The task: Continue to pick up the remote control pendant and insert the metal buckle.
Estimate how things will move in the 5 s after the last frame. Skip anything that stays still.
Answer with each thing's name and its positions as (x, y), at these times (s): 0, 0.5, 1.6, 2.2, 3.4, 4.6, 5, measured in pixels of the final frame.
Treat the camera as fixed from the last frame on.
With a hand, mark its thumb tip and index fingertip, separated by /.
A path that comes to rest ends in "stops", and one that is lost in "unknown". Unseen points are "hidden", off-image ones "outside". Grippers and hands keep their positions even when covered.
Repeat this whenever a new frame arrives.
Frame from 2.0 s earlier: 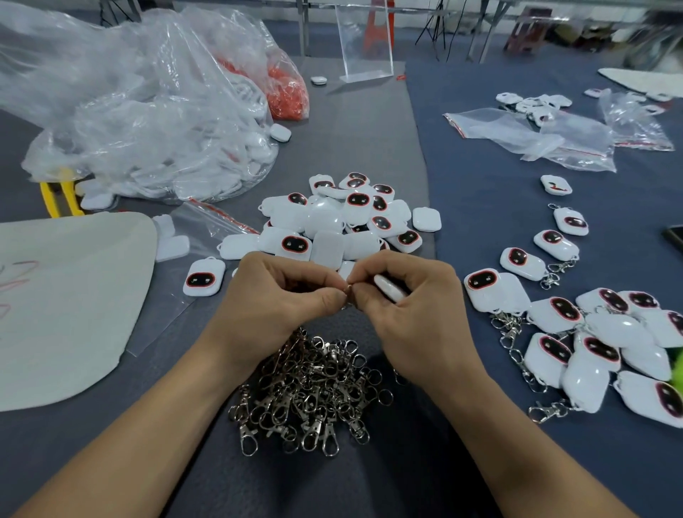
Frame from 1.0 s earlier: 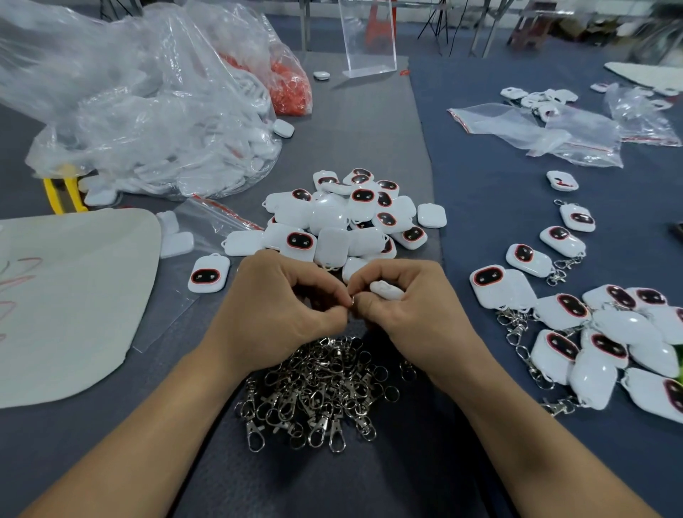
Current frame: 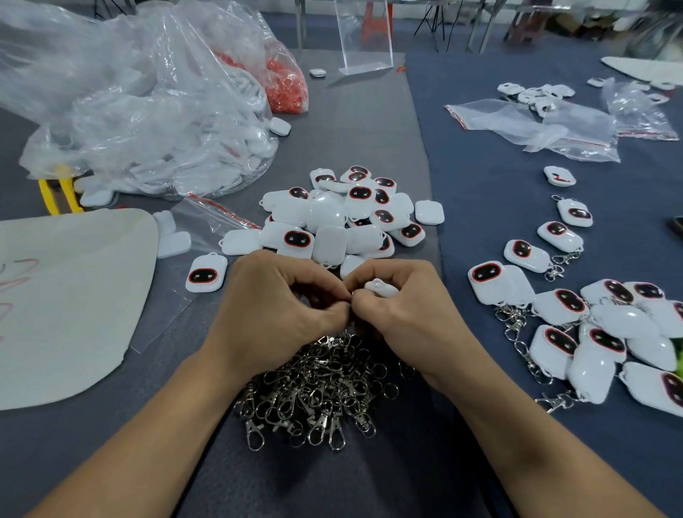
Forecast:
white remote pendant with red-black button panel: (382, 288) (388, 285) (396, 283) (367, 283) (365, 297) (386, 285) (377, 291)
metal swivel buckle with ring: (350, 302) (346, 295) hidden hidden hidden (360, 287) (354, 302)
left hand: (346, 306)/(354, 297) (345, 291)/(348, 288) (341, 315)/(343, 303) (342, 313)/(355, 304) (340, 308)/(345, 305) (369, 296)/(360, 283) (357, 313)/(355, 311)
right hand: (359, 303)/(337, 301) (347, 287)/(343, 287) (370, 302)/(354, 254) (367, 281)/(371, 262) (355, 296)/(363, 287) (380, 283)/(372, 273) (376, 286)/(371, 276)

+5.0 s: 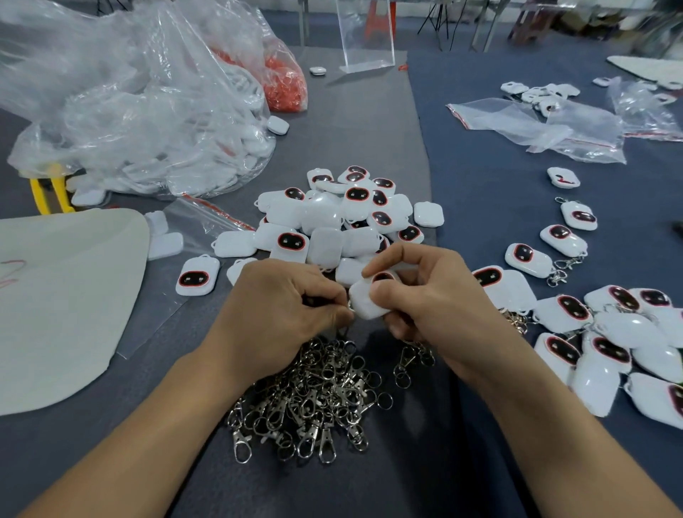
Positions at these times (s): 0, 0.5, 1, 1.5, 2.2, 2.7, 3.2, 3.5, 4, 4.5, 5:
white remote pendant with red-black button panel: (372, 296) (381, 286) (370, 283) (375, 266) (381, 269) (380, 264) (372, 268) (373, 273) (390, 267) (384, 271) (376, 272)
metal swivel buckle with ring: (348, 308) (350, 294) (343, 299) (344, 274) (362, 297) (354, 289) (350, 300) (347, 307) (358, 283) (361, 285) (348, 290)
left hand: (352, 319)/(349, 317) (361, 311)/(351, 285) (350, 308)/(353, 300) (356, 282)/(359, 267) (366, 285)/(368, 288) (360, 272)/(359, 264) (343, 285)/(342, 293) (358, 287)/(360, 294) (357, 288)/(355, 288) (365, 286)/(360, 283) (349, 295)/(344, 304)
right hand: (371, 291)/(366, 281) (378, 279)/(373, 269) (370, 281)/(363, 266) (376, 264)/(376, 250) (379, 264)/(366, 254) (378, 261)/(367, 249) (377, 255)/(367, 243) (373, 261)/(361, 248) (391, 256)/(402, 247) (386, 256)/(393, 255) (379, 256)/(388, 252)

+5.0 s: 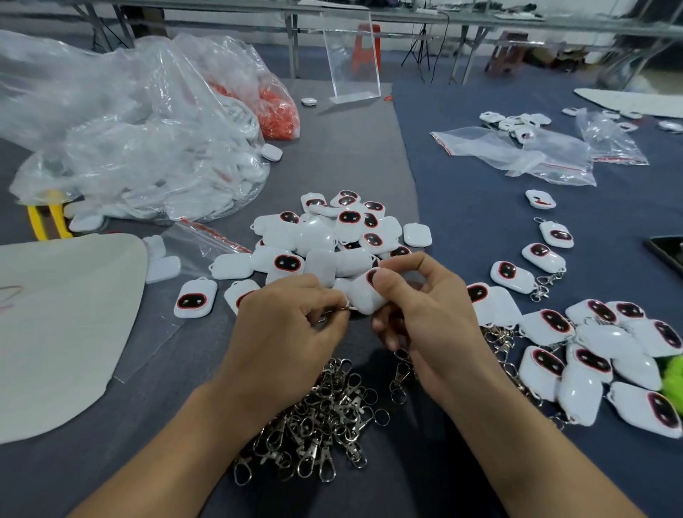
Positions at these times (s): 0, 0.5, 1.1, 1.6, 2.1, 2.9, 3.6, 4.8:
white remote pendant with red-black button panel: (369, 290) (442, 283) (463, 296) stops
metal swivel buckle with ring: (344, 309) (422, 318) (464, 331) stops
white remote pendant with red-black button panel: (343, 286) (343, 286) (355, 293) (371, 293) (378, 305) (369, 296) (365, 319) (384, 307)
metal swivel buckle with ring: hidden hidden hidden (336, 348) (307, 317) (302, 301) hidden (338, 310)
left hand: (344, 313)/(339, 323) (348, 315)/(343, 306) (354, 337)/(351, 325) (351, 364)/(361, 347) (309, 295)/(321, 277) (300, 278)/(315, 264) (325, 285)/(352, 249) (336, 302)/(341, 296)
right hand: (371, 276)/(380, 272) (434, 263)/(429, 268) (348, 298)/(335, 292) (371, 291)/(369, 273) (362, 312)/(360, 299) (346, 297)/(335, 280) (329, 299)/(318, 290) (342, 299)/(339, 302)

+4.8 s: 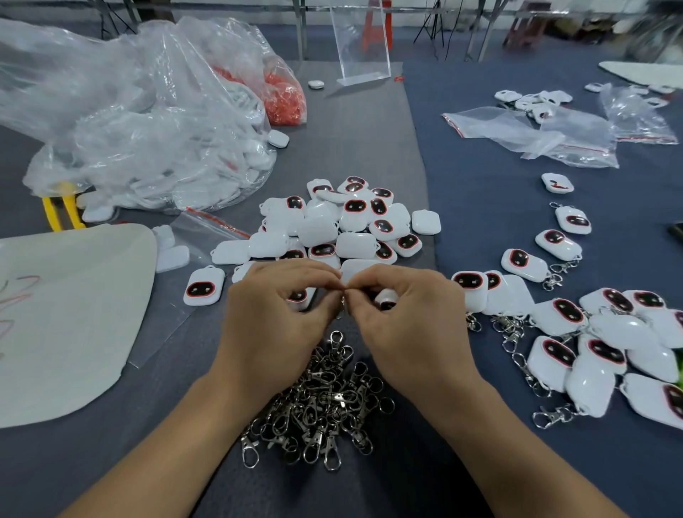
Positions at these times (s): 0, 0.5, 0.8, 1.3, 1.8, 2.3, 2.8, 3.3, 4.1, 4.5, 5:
white remote pendant with red-black button panel: (386, 299) (394, 290) (393, 289) (389, 293) (410, 273) (378, 283) (378, 301) (376, 305) (389, 299) (391, 292) (386, 296)
metal swivel buckle with ring: (344, 300) (346, 295) (347, 299) (342, 299) (323, 281) (366, 326) (365, 328) (368, 330) (358, 312) (357, 310) (347, 307)
left hand: (342, 291)/(347, 285) (342, 296)/(349, 285) (342, 297)/(346, 287) (336, 302)/(343, 294) (316, 284)/(323, 286) (364, 323)/(363, 312) (358, 324)/(361, 316) (356, 323)/(363, 306) (350, 315)/(361, 312) (351, 308)/(360, 302) (332, 313)/(341, 316)
right hand: (347, 289)/(344, 292) (350, 283)/(347, 283) (347, 286)/(346, 291) (345, 289)/(343, 296) (402, 288)/(378, 273) (370, 283)/(371, 266) (375, 297)/(362, 289) (365, 302)/(359, 292) (363, 305)/(357, 299) (363, 305)/(357, 303) (347, 306)/(347, 304)

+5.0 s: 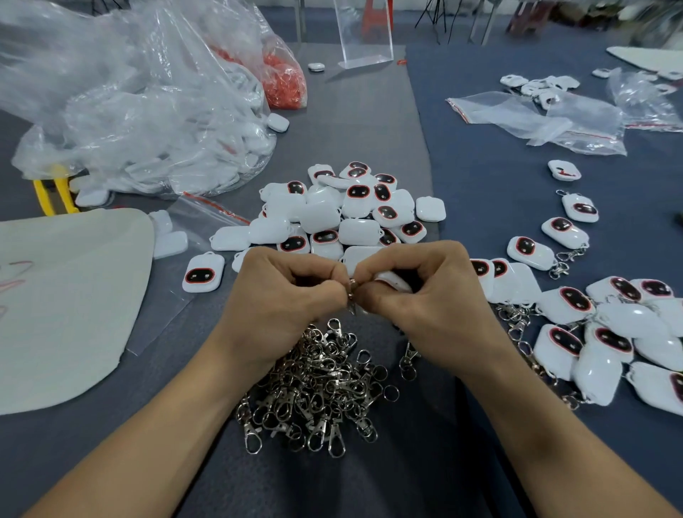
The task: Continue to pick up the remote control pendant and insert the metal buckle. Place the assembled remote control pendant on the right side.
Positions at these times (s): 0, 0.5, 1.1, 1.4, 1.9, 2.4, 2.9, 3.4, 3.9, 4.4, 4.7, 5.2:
white remote pendant with red-black button panel: (393, 282) (375, 285) (373, 292) (373, 296) (383, 285) (377, 292) (381, 268) (373, 262) (367, 267) stops
metal swivel buckle with ring: (352, 294) (352, 302) (351, 310) (350, 310) (354, 288) (352, 307) (354, 298) (355, 289) (350, 289) (345, 288) (343, 274) (339, 271)
left hand: (337, 300)/(345, 303) (348, 316)/(350, 309) (344, 314)/(357, 304) (346, 312)/(352, 307) (355, 295)/(357, 277) (353, 311)/(358, 309) (360, 278)/(359, 277) (360, 270)/(360, 257) (334, 282)/(332, 291) (342, 276)/(343, 290) (343, 278)/(348, 276) (327, 265)/(325, 280)
right hand: (352, 292)/(352, 290) (375, 281)/(374, 263) (373, 284)/(371, 279) (374, 289)/(370, 285) (384, 282)/(380, 272) (375, 284)/(372, 274) (378, 263)/(376, 251) (377, 259)/(371, 246) (371, 261)/(365, 252) stops

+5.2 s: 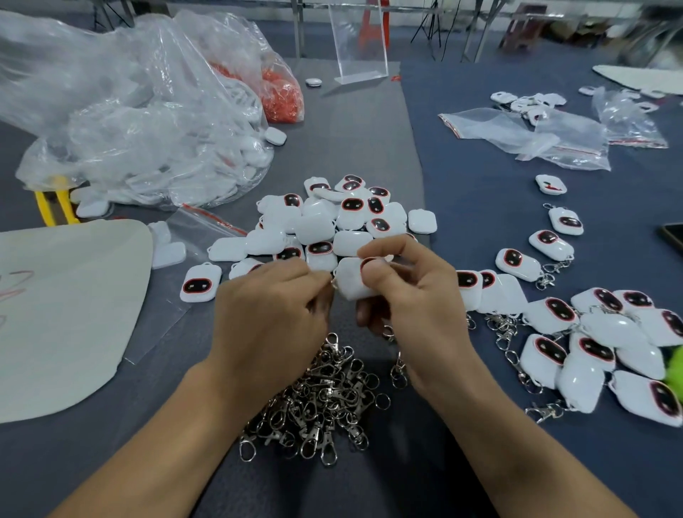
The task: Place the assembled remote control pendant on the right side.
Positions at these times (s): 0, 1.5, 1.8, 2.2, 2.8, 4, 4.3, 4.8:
white remote pendant with red-black button panel: (360, 278) hidden hidden hidden (484, 318) stops
white remote pendant with red-black button panel: hidden (392, 277) (402, 268) (396, 279) (381, 299) (386, 280) (383, 285) (389, 280)
metal swivel buckle with ring: hidden hidden (397, 361) (388, 363) (318, 326) (338, 298) (351, 296) (355, 287)
left hand: (320, 276)/(318, 291) (398, 363)/(404, 310) (392, 361)/(401, 347) (414, 381)/(423, 350) (350, 324)/(367, 303) (333, 306)/(356, 288) (348, 298)/(359, 288) (348, 292)/(357, 278)
right hand: (367, 269)/(360, 263) (406, 264)/(393, 276) (415, 259)/(397, 260) (416, 259)/(400, 270) (371, 287)/(374, 284) (355, 299)/(366, 279) (354, 296)/(360, 275) (361, 289)/(363, 275)

